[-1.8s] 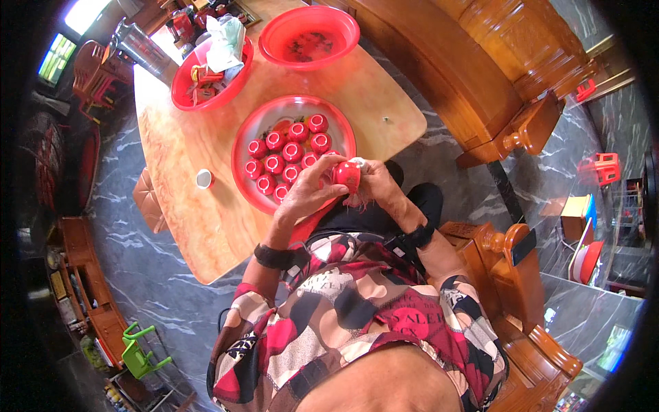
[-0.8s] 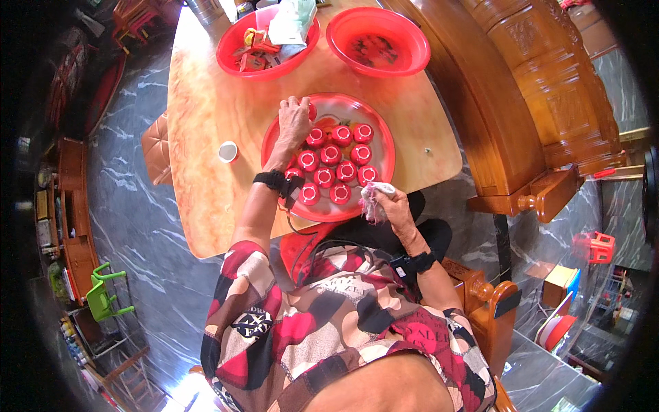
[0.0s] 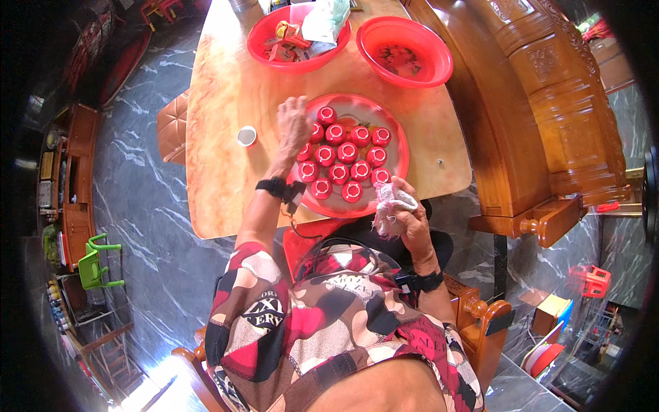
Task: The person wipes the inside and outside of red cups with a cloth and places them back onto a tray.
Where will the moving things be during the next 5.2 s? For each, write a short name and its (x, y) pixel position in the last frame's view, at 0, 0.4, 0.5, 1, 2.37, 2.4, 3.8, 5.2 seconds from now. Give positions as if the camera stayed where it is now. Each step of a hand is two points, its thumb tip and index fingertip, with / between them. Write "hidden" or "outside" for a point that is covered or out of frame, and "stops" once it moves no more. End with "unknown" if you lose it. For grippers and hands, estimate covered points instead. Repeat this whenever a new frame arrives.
small red cup: (247, 136) (243, 136) (245, 138) (330, 139) (430, 209) (427, 209) (431, 206) (424, 211)
white and pink cloth: (391, 209) (398, 225) (408, 232) (448, 208) (428, 215) (427, 216) (420, 223) (425, 224)
left hand: (307, 120)/(306, 99) (253, 141)/(236, 126) (253, 140)/(237, 128) (335, 152)/(329, 121) (427, 197)/(415, 195) (426, 194)/(414, 195) (425, 211)/(423, 188) (418, 211)/(414, 197)
right hand: (395, 209)/(395, 180) (403, 227)/(396, 210) (420, 237)/(406, 224) (466, 189)/(443, 166) (420, 205)/(431, 199) (422, 205)/(434, 198) (414, 208)/(411, 199) (415, 210)/(423, 202)

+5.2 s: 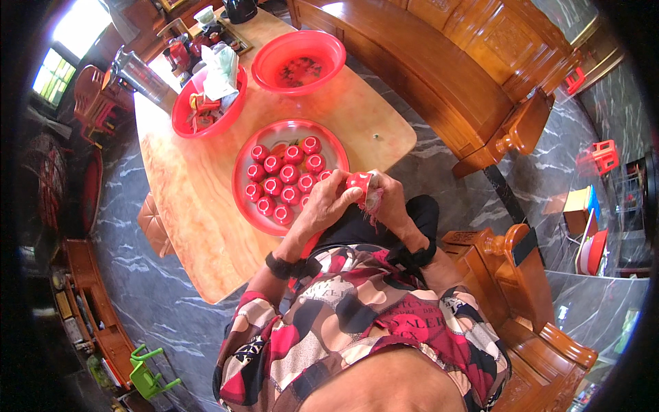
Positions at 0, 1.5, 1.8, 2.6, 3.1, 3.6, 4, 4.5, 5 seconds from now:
small red cup: (358, 187) (358, 188) (352, 189) (355, 193) (346, 189) (341, 191) (350, 180) (364, 172) (382, 173)
white and pink cloth: (373, 198) (369, 202) (362, 185) (360, 213) (357, 209) (346, 192) (358, 196) (367, 196) (388, 171)
left hand: (356, 190)/(350, 181) (354, 190)/(351, 189) (349, 188)/(352, 191) (352, 205)/(348, 179) (346, 194)/(342, 183) (343, 188)/(347, 192) (350, 194)/(344, 171) (359, 181)/(355, 165) (389, 163)/(382, 171)
right hand: (356, 191)/(361, 180) (355, 192)/(360, 183) (352, 194)/(361, 174) (349, 195)/(346, 195) (345, 189)/(350, 189) (343, 199)/(337, 175) (348, 176)/(349, 176) (362, 171)/(359, 174) (388, 168)/(394, 146)

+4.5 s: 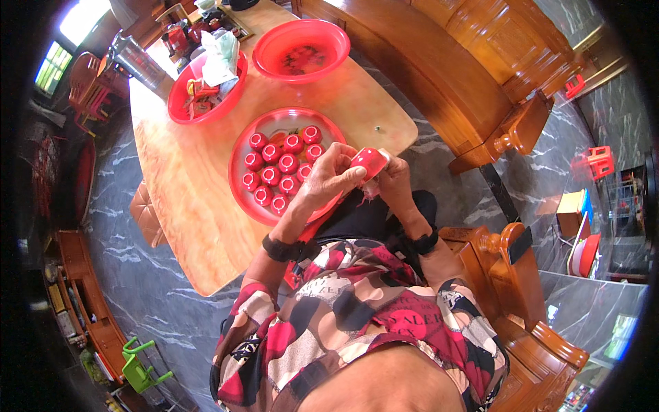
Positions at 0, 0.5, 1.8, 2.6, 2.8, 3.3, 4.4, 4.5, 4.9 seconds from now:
small red cup: (369, 164) (388, 166) (394, 158) (401, 160) (398, 162) (384, 167) (378, 156) (378, 157) (387, 152)
white and pink cloth: (371, 188) (395, 164) (394, 182) (394, 187) (396, 191) (395, 171) (384, 184) (384, 184) (396, 176)
left hand: (364, 173)/(360, 156) (396, 156)/(388, 164) (402, 165)/(393, 155) (400, 177)/(397, 145) (397, 181)/(395, 146) (391, 171)/(382, 162) (367, 135)/(383, 152) (366, 136)/(383, 151) (388, 165)/(388, 139)
right hand: (366, 163)/(363, 166) (394, 161)/(402, 139) (395, 154)/(401, 151) (395, 156)/(393, 155) (393, 159)/(389, 162) (392, 161)/(401, 152) (385, 179)/(384, 166) (385, 179)/(384, 165) (399, 169)/(397, 165)

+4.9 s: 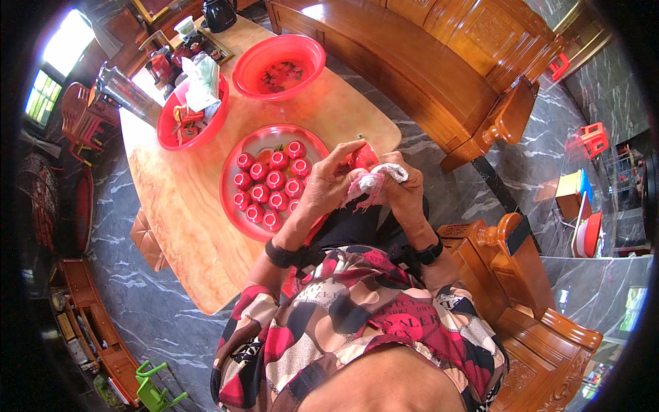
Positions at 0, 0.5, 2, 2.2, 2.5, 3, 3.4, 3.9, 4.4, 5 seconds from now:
small red cup: (364, 160) (356, 168) (376, 160) (381, 157) (372, 172) (367, 165) (364, 171) (371, 170) (373, 165) (378, 167)
white and pink cloth: (375, 182) (374, 176) (385, 180) (389, 177) (381, 197) (378, 190) (380, 180) (377, 195) (382, 191) (387, 187)
left hand: (366, 172)/(363, 146) (366, 185)/(367, 150) (363, 175)/(365, 147) (353, 156)/(363, 152) (358, 164)/(375, 169) (360, 183)/(362, 149) (366, 180)/(373, 155) (359, 158)/(371, 166) (369, 180)/(367, 149) (364, 178)/(367, 148)
right hand: (376, 175)/(375, 171) (385, 160)/(374, 162) (396, 165)/(386, 162) (400, 169)/(391, 164) (379, 192)/(380, 178) (382, 177)/(378, 174) (386, 163)/(378, 163) (374, 191)/(376, 179) (386, 178)/(383, 175) (397, 168)/(389, 166)

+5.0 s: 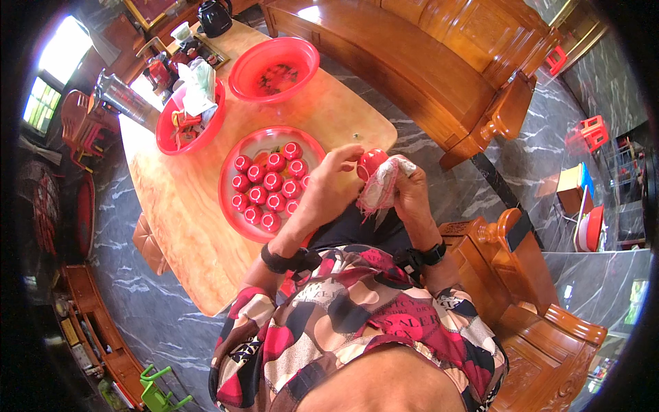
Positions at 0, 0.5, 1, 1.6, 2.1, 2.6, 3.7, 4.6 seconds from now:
white and pink cloth: (382, 185) (377, 193) (377, 191) (377, 186) (369, 196) (378, 191) (380, 185) (376, 196)
left hand: (358, 176)/(360, 147) (352, 159)/(371, 165) (362, 186)/(359, 149) (365, 179)/(366, 151) (352, 158)/(366, 167) (363, 186)/(361, 150) (338, 150)/(356, 162) (358, 179)/(359, 156)
right hand: (391, 166)/(383, 164) (374, 188)/(377, 174) (381, 176)/(374, 173) (381, 172)/(377, 172) (367, 190)/(370, 181) (384, 176)/(379, 176) (389, 180)/(383, 170) (382, 178)/(377, 176)

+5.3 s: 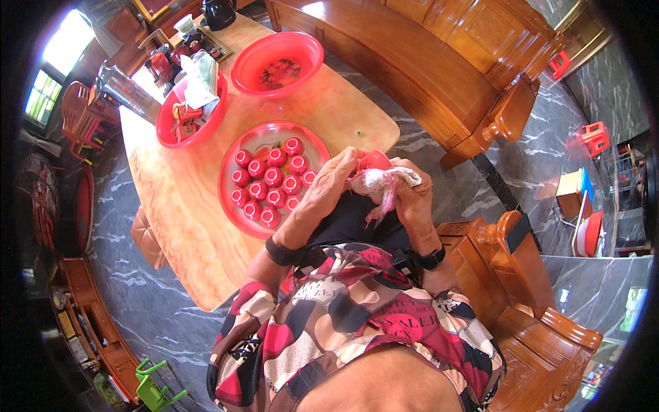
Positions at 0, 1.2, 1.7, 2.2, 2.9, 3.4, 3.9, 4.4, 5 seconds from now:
small red cup: (373, 164) (359, 170) (360, 169) (361, 169) (362, 170) (363, 171) (365, 189) (366, 189) (372, 208)
white and pink cloth: (381, 186) (391, 220) (391, 219) (391, 217) (393, 218) (396, 220) (394, 205) (393, 204) (397, 226)
left hand: (354, 152)/(372, 162) (373, 186)/(353, 152) (373, 179)/(355, 151) (370, 178)/(354, 150) (372, 183)/(358, 150) (373, 186)/(359, 153) (374, 179)/(374, 177) (379, 185)/(372, 177) (385, 198)/(378, 189)
right hand: (394, 176)/(386, 171) (380, 184)/(371, 191) (381, 182)/(371, 187) (381, 181)/(372, 187) (381, 183)/(372, 191) (381, 185)/(375, 193) (377, 186)/(385, 183) (374, 190)/(384, 185) (379, 205)/(393, 207)

